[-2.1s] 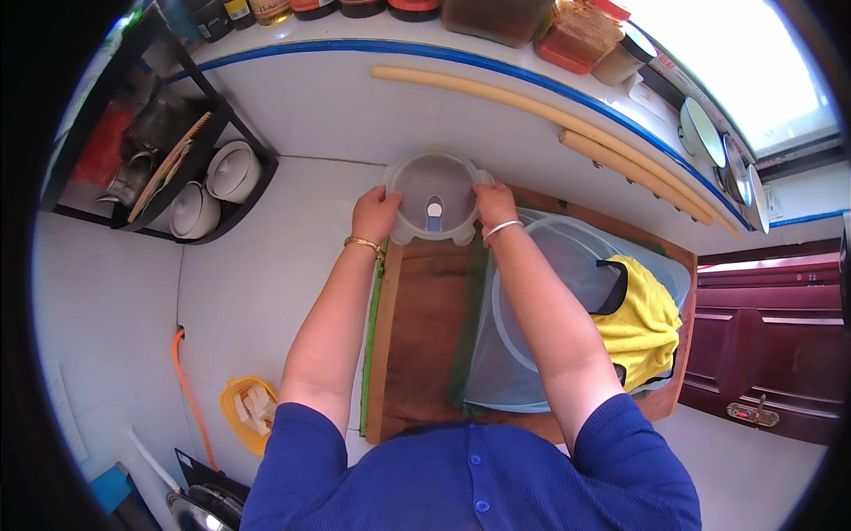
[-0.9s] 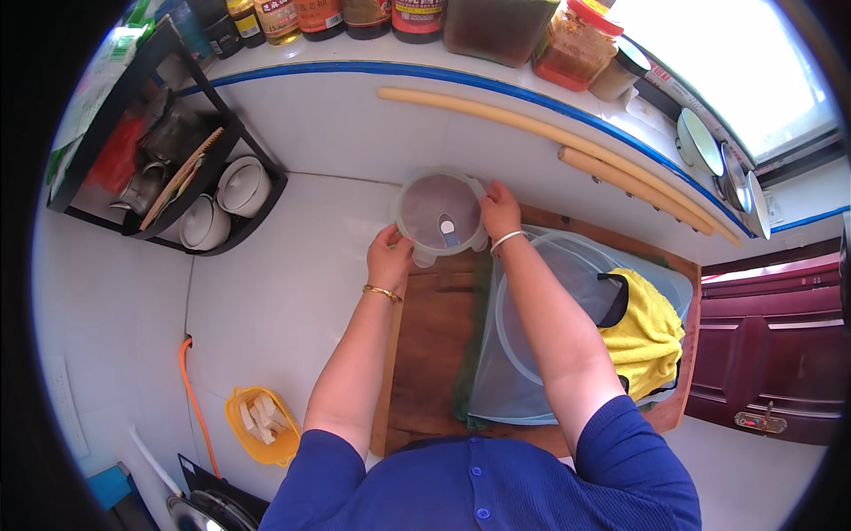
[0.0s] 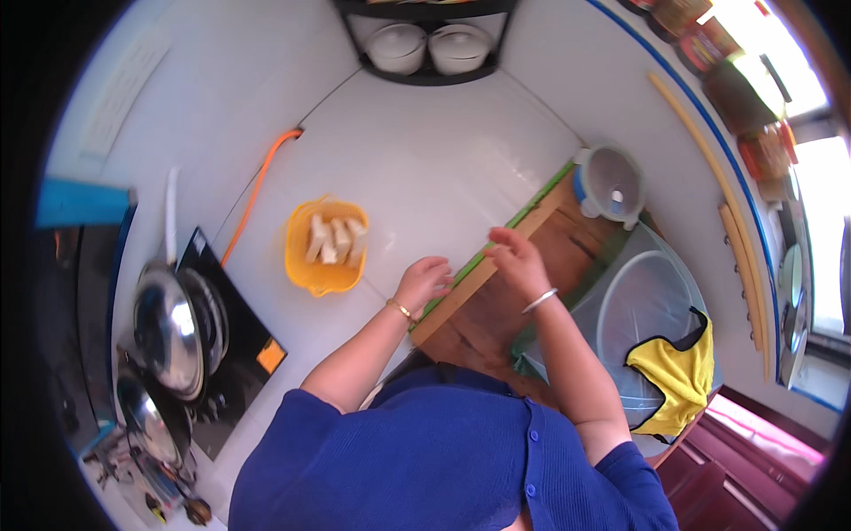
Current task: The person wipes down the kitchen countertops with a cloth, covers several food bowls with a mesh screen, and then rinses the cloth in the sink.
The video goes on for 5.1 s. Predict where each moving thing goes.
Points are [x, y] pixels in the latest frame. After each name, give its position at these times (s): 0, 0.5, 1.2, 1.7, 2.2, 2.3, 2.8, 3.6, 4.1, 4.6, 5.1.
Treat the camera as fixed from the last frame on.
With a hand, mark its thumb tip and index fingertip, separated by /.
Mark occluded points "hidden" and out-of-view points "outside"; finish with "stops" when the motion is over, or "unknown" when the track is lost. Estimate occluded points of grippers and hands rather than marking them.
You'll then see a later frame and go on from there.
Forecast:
yellow plastic basket with food pieces: [327, 246] [329, 244] [508, 255] [511, 266] [430, 254] [414, 254] [396, 224] stops
left hand: [444, 264]/[445, 261] [330, 275]/[328, 265] [462, 268]/[464, 255] [471, 278]/[467, 262] [411, 281]/[406, 266] [395, 285]/[387, 270] [350, 379]/[352, 368] outside/[350, 522] outside/[357, 527] [362, 523]/[359, 517] outside/[356, 524]
right hand: [490, 247]/[491, 230] [362, 272]/[369, 252] [506, 289]/[517, 277] [510, 294]/[514, 278] [463, 284]/[463, 268] [449, 281]/[449, 265] [379, 308]/[380, 299] [352, 528]/[349, 521] outside [368, 529]/[360, 526] [365, 529]/[357, 524]

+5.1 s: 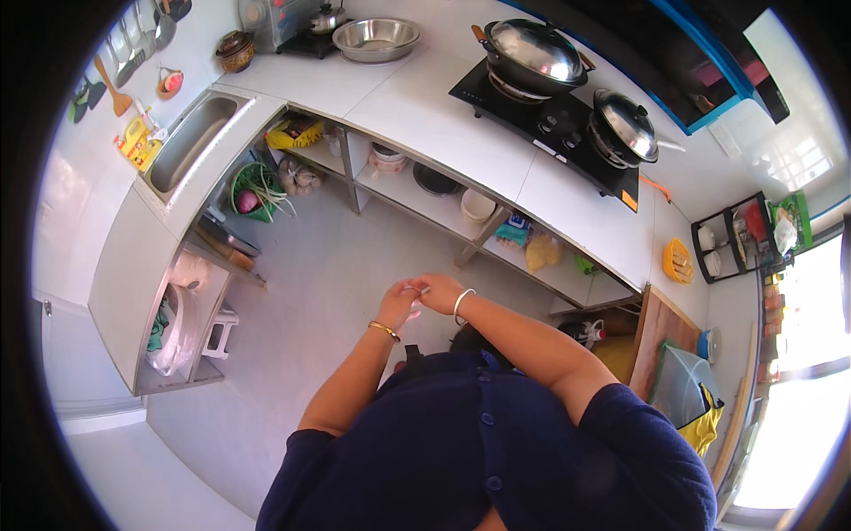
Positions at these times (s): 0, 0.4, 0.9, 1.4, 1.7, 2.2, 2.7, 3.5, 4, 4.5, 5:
stainless steel bowl: [436, 179] [436, 179] [436, 179] [436, 173] [426, 175] [440, 206] [660, 273] [668, 263] [690, 288] [703, 294] [705, 297]
left hand: [419, 290]/[421, 283] [415, 254]/[416, 253] [420, 209]/[421, 208] [425, 193]/[428, 192] [420, 197]/[420, 196] [404, 238]/[412, 240] [622, 252]/[625, 252] [650, 239]/[652, 234] [678, 264]/[678, 266] [696, 269]/[697, 271] [693, 274]/[693, 275]
right hand: [420, 297]/[413, 285] [416, 262]/[410, 259] [430, 212]/[431, 201] [434, 195]/[433, 188] [435, 192]/[434, 188] [457, 225]/[454, 220] [673, 300]/[673, 291] [665, 293]/[665, 290] [685, 314]/[685, 311] [702, 318]/[700, 320] [707, 320]/[704, 322]

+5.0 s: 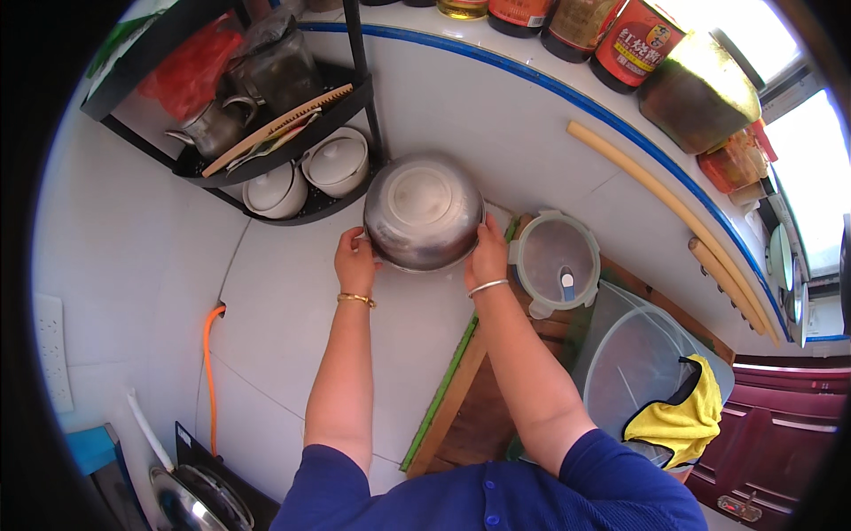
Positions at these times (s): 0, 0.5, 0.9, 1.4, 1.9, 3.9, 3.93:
yellow plastic basket with food pieces: [346, 391] [346, 391] [442, 282] [446, 282] [431, 270] [444, 236] [444, 236]
stainless steel bowl: [423, 211] [423, 223] [433, 221] [442, 222] [427, 213] [402, 203] [402, 203]
yellow and black cleaning cloth: [679, 416] [679, 416] [679, 416] [679, 416] [679, 416] [544, 478] [508, 467]
left hand: [362, 242]/[363, 229] [381, 265]/[385, 261] [417, 276]/[411, 275] [442, 281]/[433, 282] [431, 269]/[423, 272] [432, 467]/[427, 462] [397, 459]/[392, 453]
right hand: [484, 224]/[483, 213] [486, 196]/[484, 186] [469, 237]/[484, 209] [471, 249]/[493, 218] [448, 272]/[479, 243] [636, 444]/[640, 434] [594, 446]/[596, 436]

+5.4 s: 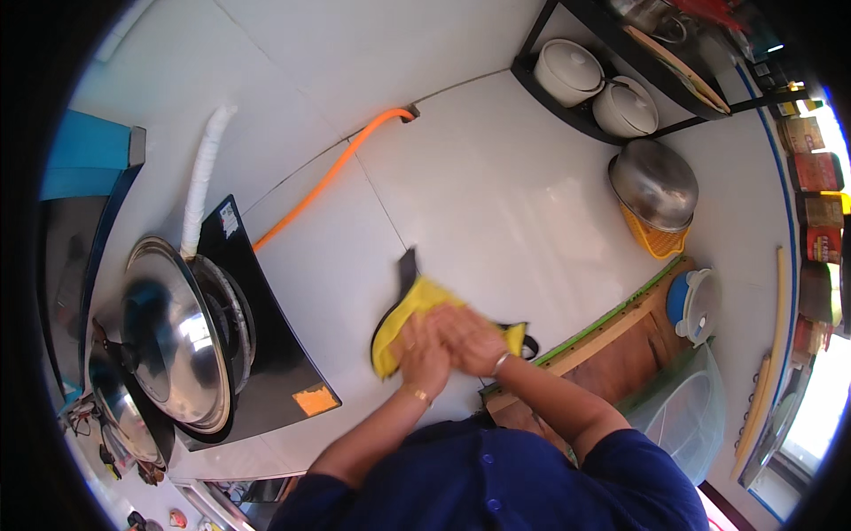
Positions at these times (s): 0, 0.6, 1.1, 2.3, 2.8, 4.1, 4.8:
yellow plastic basket with food pieces: [654, 232] [654, 232] [654, 232] [654, 232] [648, 235] [637, 242] [640, 231]
stainless steel bowl: [654, 183] [654, 183] [654, 183] [654, 183] [656, 188] [667, 200] [669, 200]
yellow and black cleaning cloth: [419, 319] [325, 194] [337, 279] [522, 354] stops
left hand: [444, 339]/[429, 311] [327, 200]/[306, 190] [321, 299]/[300, 304] [569, 202]/[569, 204] [588, 178]/[587, 171] [603, 202]/[592, 176] [610, 208]/[595, 179]
right hand: [448, 345]/[437, 315] [333, 200]/[323, 179] [320, 312]/[309, 309] [648, 281]/[646, 270] [645, 248]/[650, 242] [639, 243]/[640, 236] [645, 245]/[649, 237]

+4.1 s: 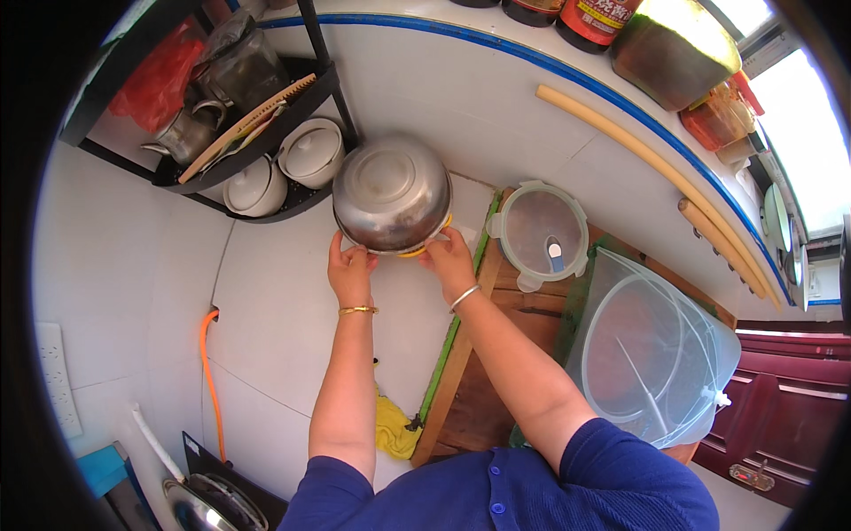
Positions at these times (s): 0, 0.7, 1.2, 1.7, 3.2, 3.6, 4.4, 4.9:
yellow and black cleaning cloth: [394, 426] [394, 426] [394, 426] [346, 458] [359, 366] [363, 500] outside outside
left hand: [362, 247]/[342, 232] [369, 246]/[345, 233] [354, 296]/[335, 278] [380, 448]/[360, 429] [360, 359]/[360, 352] [368, 498]/[365, 492] outside outside
right hand: [428, 240]/[435, 226] [439, 234]/[448, 216] [421, 301]/[421, 280] [386, 452]/[368, 436] [390, 351]/[386, 347] [380, 491]/[374, 487] [383, 530]/[372, 523] outside

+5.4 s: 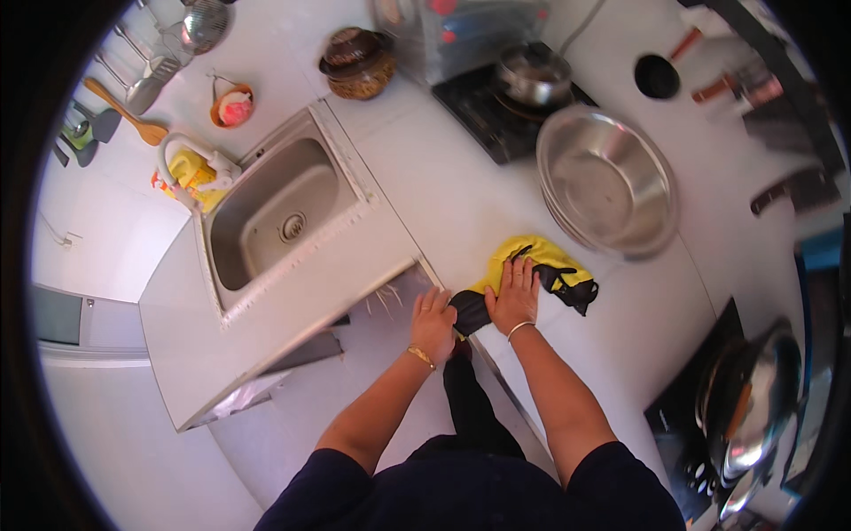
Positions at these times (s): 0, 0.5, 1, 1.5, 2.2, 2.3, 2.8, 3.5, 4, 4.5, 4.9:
yellow and black cleaning cloth: [531, 272] [451, 148] [346, 114] [389, 150] [233, 321] [225, 319] [207, 258] [211, 224] [199, 259] [176, 227] [132, 212]
yellow dish soap pump bottle: [194, 177] [194, 177] [194, 177] [194, 177] [194, 177] [194, 177] [194, 177] [194, 177] [194, 177] [177, 219] [162, 287]
left hand: [448, 325]/[452, 322] [404, 201]/[406, 195] [338, 153]/[337, 147] [370, 243]/[374, 243] [234, 371]/[224, 354] [226, 354]/[215, 335] [205, 279]/[192, 259] [205, 236]/[199, 220] [187, 229]/[183, 212] [170, 240]/[163, 225] [154, 304]/[150, 290]
right hand: [491, 289]/[512, 260] [418, 155]/[439, 132] [331, 122]/[334, 108] [375, 192]/[381, 169] [241, 358]/[232, 335] [231, 350]/[225, 329] [210, 275]/[206, 258] [208, 240]/[205, 224] [199, 252]/[203, 249] [179, 217]/[179, 210] [132, 211]/[136, 199]

